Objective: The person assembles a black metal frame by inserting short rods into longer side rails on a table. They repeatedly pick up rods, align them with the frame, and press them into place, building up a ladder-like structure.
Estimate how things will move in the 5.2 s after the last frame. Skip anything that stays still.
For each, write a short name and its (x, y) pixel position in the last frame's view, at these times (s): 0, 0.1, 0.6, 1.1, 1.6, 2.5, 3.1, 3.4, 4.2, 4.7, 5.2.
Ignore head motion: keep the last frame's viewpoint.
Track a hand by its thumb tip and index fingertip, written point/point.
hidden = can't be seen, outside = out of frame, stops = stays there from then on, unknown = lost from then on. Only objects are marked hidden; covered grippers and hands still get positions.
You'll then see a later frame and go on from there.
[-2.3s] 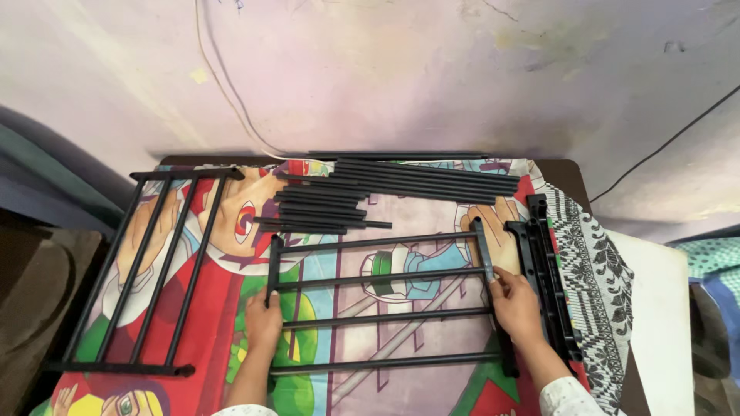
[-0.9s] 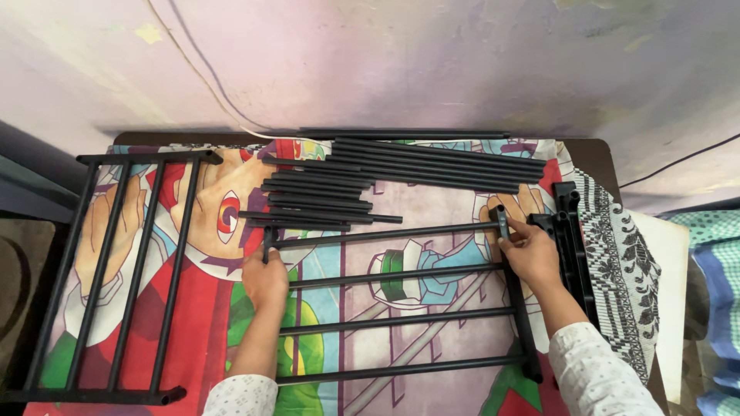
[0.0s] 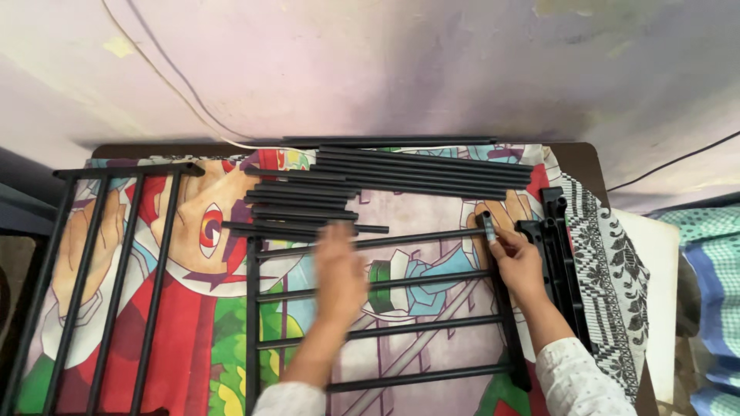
black four-rod shelf frame: (377, 305) (378, 306) (374, 306) (373, 304) (372, 305) (379, 300) (377, 299) (377, 303) (157, 259) (115, 279) (109, 281)
left hand: (360, 254)/(344, 224) (407, 251)/(405, 230) (433, 241)/(437, 236) (470, 284)/(465, 270) (461, 281)/(461, 281) (241, 323)/(249, 309) (248, 325)/(248, 304) (253, 329)/(250, 306) outside/(79, 406) (70, 386)/(121, 373) (76, 365)/(85, 388)
right hand: (490, 244)/(494, 229) (495, 244)/(496, 230) (493, 246)/(492, 232) (497, 266)/(493, 252) (496, 269)/(492, 253) (501, 284)/(495, 261) (501, 289)/(497, 264) (503, 295)/(502, 268) (283, 256)/(290, 202) (160, 312)/(179, 280) (200, 304)/(212, 278)

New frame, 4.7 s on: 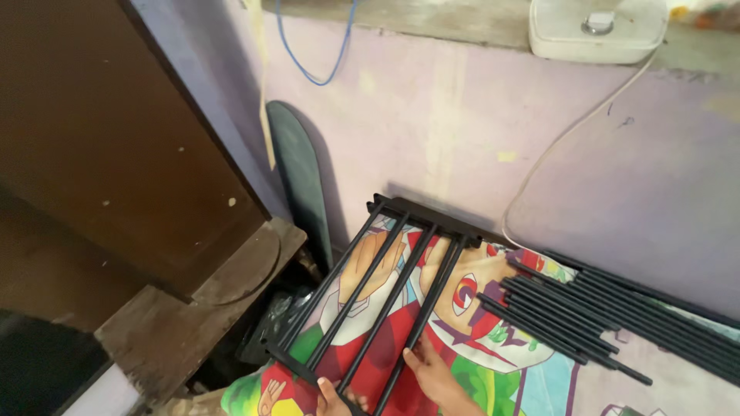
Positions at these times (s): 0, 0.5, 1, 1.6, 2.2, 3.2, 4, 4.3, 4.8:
black plastic side rail: outside outside outside outside outside (544, 360) (579, 386) (581, 391) (596, 391)
long black rod: (709, 368) (709, 368) (709, 368) (709, 368) (709, 368) (707, 407) outside outside outside
left hand: (315, 370)/(347, 382) (323, 354)/(315, 376) outside outside outside (541, 359)/(550, 365) (584, 371)/(596, 378) (591, 385)/(596, 387) (610, 393)/(612, 394)
right hand: (404, 351)/(416, 330) (437, 363)/(444, 344) outside outside outside outside outside outside outside

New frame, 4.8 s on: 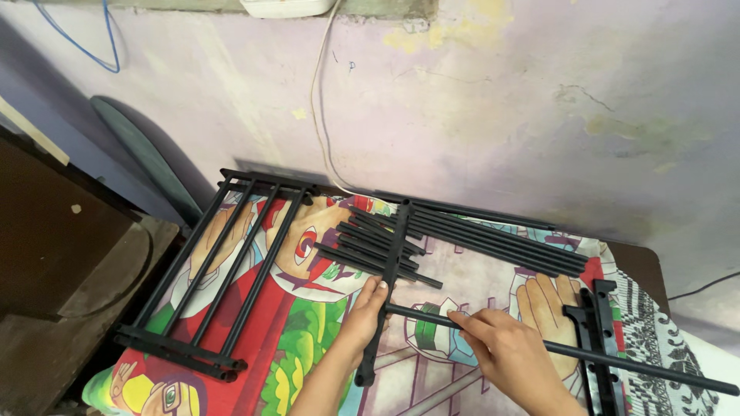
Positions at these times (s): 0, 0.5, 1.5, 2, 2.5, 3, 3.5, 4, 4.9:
black plastic side rail: (386, 289) (389, 286) (390, 276) (373, 282) (364, 279) (368, 276) (371, 289) (370, 295) (380, 287)
long black rod: (549, 347) (555, 346) (553, 358) (512, 336) (486, 323) (509, 327) (508, 357) (498, 373) (502, 371)
long black rod: (480, 248) (480, 248) (480, 248) (480, 248) (463, 258) (493, 245) (525, 302) (531, 306) (535, 324)
left hand: (385, 286)/(393, 287) (389, 283)/(395, 285) (385, 278)/(394, 279) (369, 280)/(374, 288) (364, 283)/(365, 292) (361, 275)/(371, 289) (363, 282)/(376, 293) (371, 289)/(378, 297) (386, 285)/(381, 277)
right hand: (465, 335)/(449, 311) (472, 334)/(449, 307) (452, 325)/(444, 319) (464, 259)/(459, 248) (452, 263)/(459, 250) (487, 254)/(484, 228) (470, 304)/(451, 268) (479, 308)/(451, 273) (466, 304)/(457, 309)

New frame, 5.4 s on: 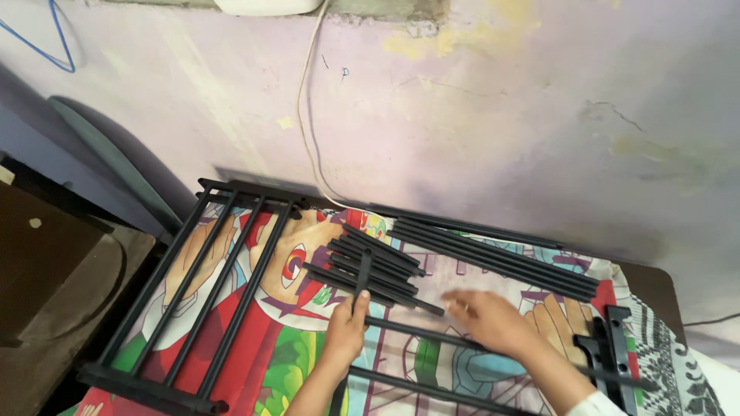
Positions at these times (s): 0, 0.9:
long black rod: (486, 404) (411, 386)
long black rod: (503, 351) (483, 356)
long black rod: (488, 266) (478, 286)
right hand: (450, 307)/(446, 301) (444, 279)/(447, 265)

